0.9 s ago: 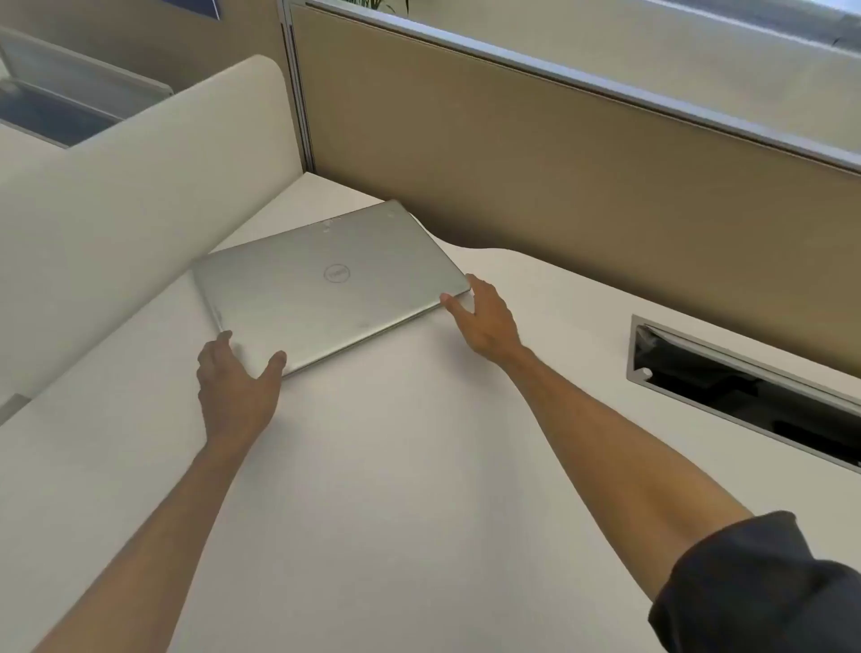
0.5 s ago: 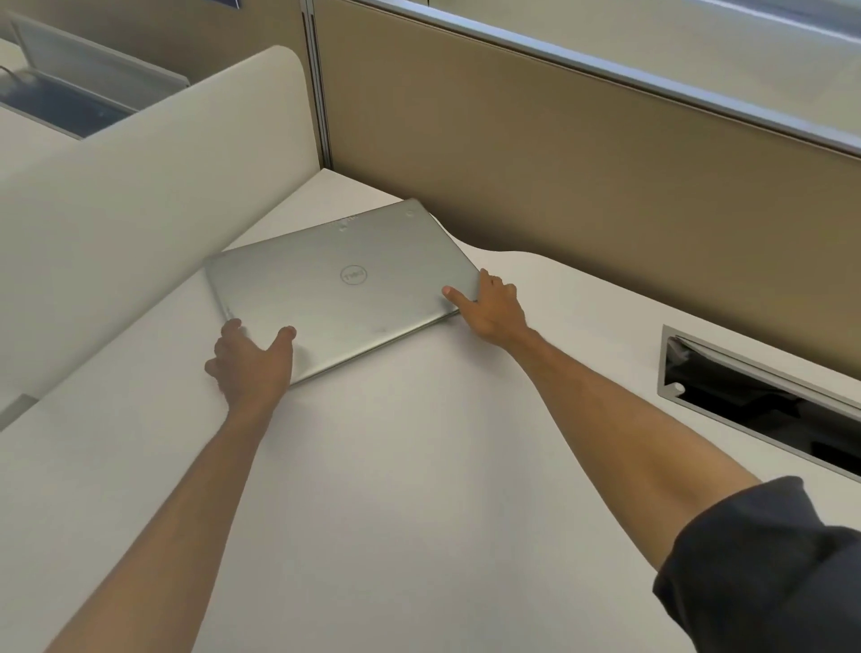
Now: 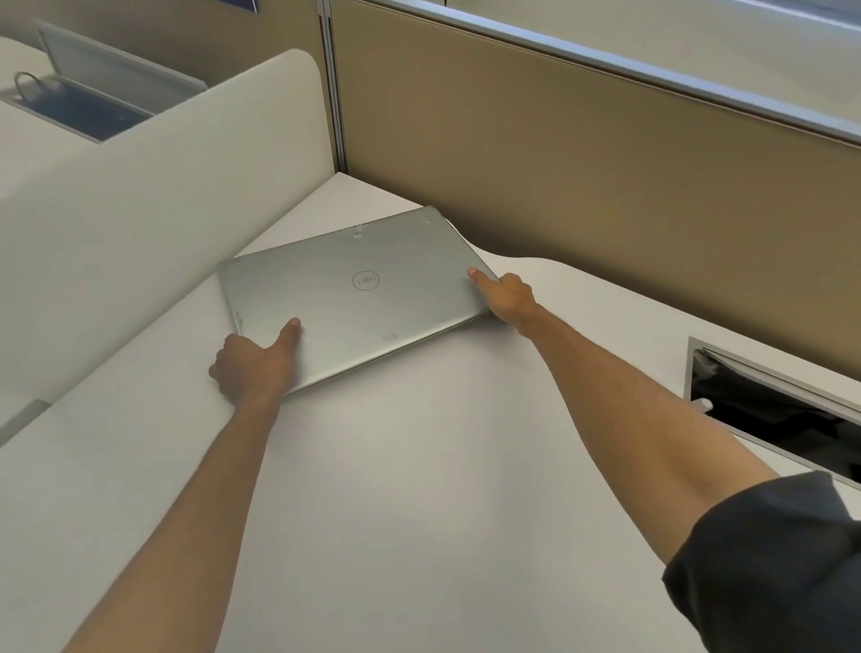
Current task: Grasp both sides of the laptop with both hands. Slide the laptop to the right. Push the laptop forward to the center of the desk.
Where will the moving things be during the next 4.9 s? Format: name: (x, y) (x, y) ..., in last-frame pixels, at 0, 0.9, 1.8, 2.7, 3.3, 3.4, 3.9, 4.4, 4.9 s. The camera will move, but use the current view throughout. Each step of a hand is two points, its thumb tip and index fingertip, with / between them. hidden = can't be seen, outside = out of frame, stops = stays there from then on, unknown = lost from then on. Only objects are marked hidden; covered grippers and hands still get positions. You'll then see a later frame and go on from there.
silver Dell laptop: (365, 283) (402, 356) (497, 488) outside outside outside outside outside outside
left hand: (294, 319)/(253, 353) (314, 404)/(267, 430) (363, 555)/(312, 564) outside outside outside outside outside outside/(383, 636)
right hand: (471, 270)/(496, 290) (517, 340)/(534, 371) (648, 468)/(665, 506) (759, 647)/outside outside outside (747, 645)/outside (700, 617)/(723, 595) outside/(761, 644)

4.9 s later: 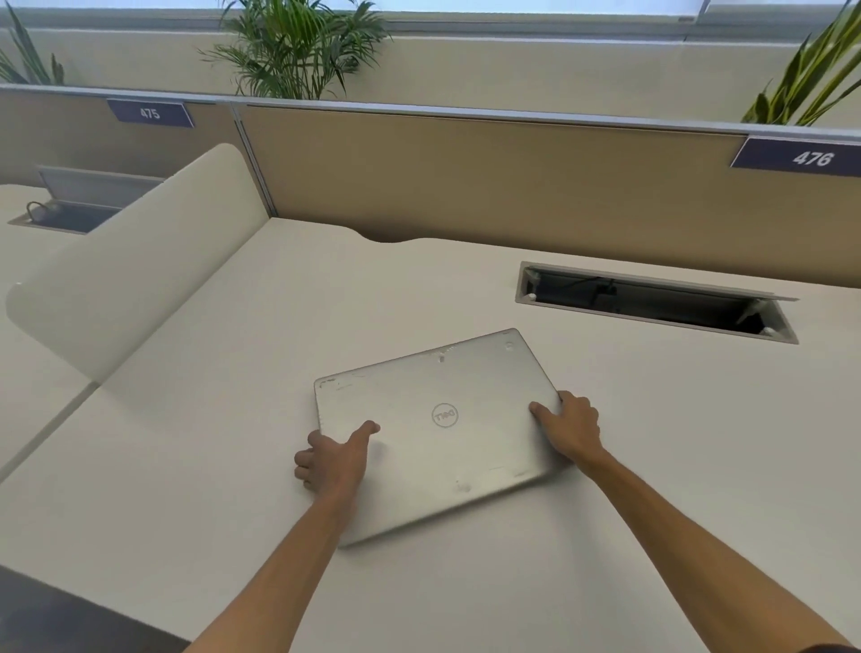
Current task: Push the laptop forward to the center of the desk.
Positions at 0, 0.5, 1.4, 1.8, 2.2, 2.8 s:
silver Dell laptop: (444, 417) (468, 406) (478, 403) stops
left hand: (376, 427)/(326, 441) (387, 379)/(360, 382) (397, 361)/(380, 367) (389, 378)/(381, 377) (389, 448)/(362, 399) (393, 468)/(365, 398)
right hand: (535, 403)/(556, 402) (559, 427)/(587, 433) (565, 434)/(595, 445) (548, 451)/(604, 438) (528, 504)/(600, 434) (534, 500)/(600, 438)

